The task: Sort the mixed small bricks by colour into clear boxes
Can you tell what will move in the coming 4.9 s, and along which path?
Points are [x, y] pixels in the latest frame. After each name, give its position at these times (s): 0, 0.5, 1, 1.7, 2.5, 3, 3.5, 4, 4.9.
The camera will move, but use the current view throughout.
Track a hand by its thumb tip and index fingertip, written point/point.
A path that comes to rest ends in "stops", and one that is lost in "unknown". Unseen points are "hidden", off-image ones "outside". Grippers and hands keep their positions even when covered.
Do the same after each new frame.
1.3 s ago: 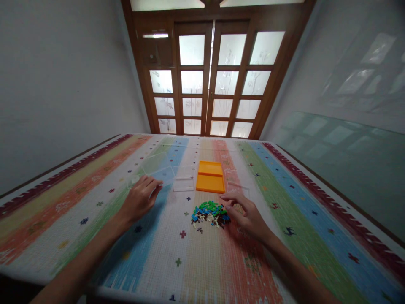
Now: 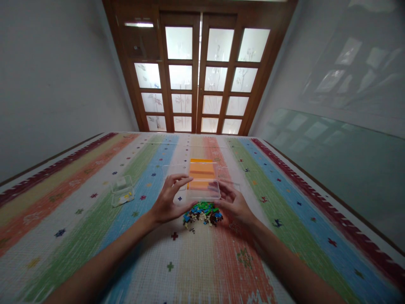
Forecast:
clear plastic box with hinged lid: [203, 183] [198, 189] [195, 189] [190, 187] [192, 187] [197, 194] [193, 193] [189, 188] [189, 189]
left hand: [194, 201]/[193, 180] [193, 209]/[185, 176] [190, 211]/[182, 177] [190, 206]/[179, 176] [191, 206]/[179, 177] [194, 212]/[185, 181] [193, 208]/[181, 180] [190, 203]/[178, 178] [190, 204]/[178, 178]
right hand: [215, 203]/[213, 184] [211, 208]/[207, 189] [213, 208]/[211, 186] [222, 221]/[217, 220] [215, 206]/[215, 208] [208, 199]/[206, 200] [213, 192]/[214, 193] [214, 217]/[208, 217] [215, 213]/[214, 214]

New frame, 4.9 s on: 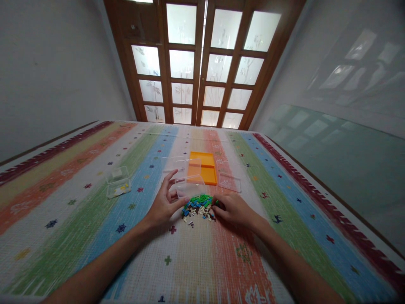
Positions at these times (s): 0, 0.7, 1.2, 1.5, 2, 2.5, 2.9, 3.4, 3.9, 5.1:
right hand: [215, 208]/[213, 208] [212, 207]/[210, 208] [211, 208]/[210, 209] [211, 210]/[207, 211] [211, 210]/[208, 211] [211, 211]/[208, 212] [210, 208]/[211, 210] [212, 209]/[209, 211] [211, 207]/[211, 208] [205, 189]/[203, 191]

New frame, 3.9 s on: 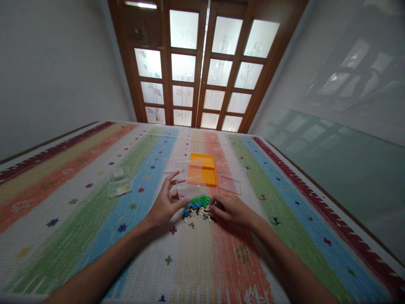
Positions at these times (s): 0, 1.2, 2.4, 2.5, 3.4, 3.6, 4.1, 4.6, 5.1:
right hand: [211, 208]/[211, 209] [206, 190]/[204, 192] [202, 188]/[196, 188] [206, 187]/[201, 188] [215, 220]/[211, 219] [215, 221]/[211, 220] [217, 219]/[211, 218] [221, 221]/[219, 222] [218, 216]/[217, 215]

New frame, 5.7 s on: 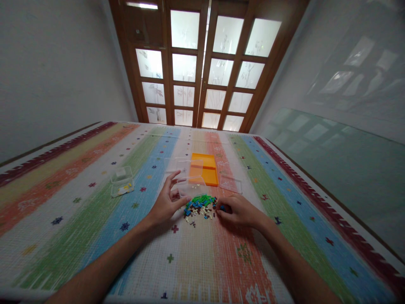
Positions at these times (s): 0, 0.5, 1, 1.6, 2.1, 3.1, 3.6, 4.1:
right hand: [221, 212]/[217, 214] [224, 211]/[218, 210] [227, 215]/[228, 214] [218, 217]/[219, 217] [216, 214]/[216, 217] [213, 214]/[209, 217] [212, 195]/[211, 199] [188, 190]/[184, 192]

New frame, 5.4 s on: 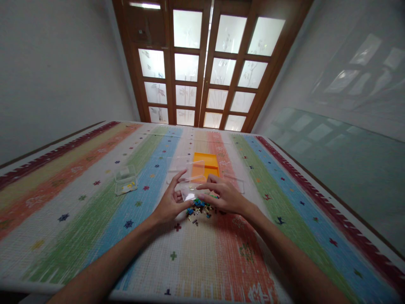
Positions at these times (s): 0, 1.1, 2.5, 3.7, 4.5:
right hand: [199, 197]/[197, 191] [192, 207]/[195, 192] [206, 196]/[207, 196] [212, 210]/[211, 213] [212, 202]/[213, 203]

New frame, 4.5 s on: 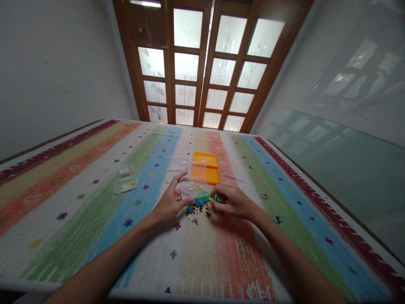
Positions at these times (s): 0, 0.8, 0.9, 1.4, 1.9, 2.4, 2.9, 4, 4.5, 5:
right hand: [212, 201]/[213, 202] [193, 190]/[188, 192] [195, 189]/[191, 192] [202, 184]/[194, 183] [214, 203]/[214, 206] [212, 212]/[204, 214] [212, 212]/[210, 214] [213, 206]/[211, 207] [204, 186]/[201, 188] [203, 189]/[199, 190]

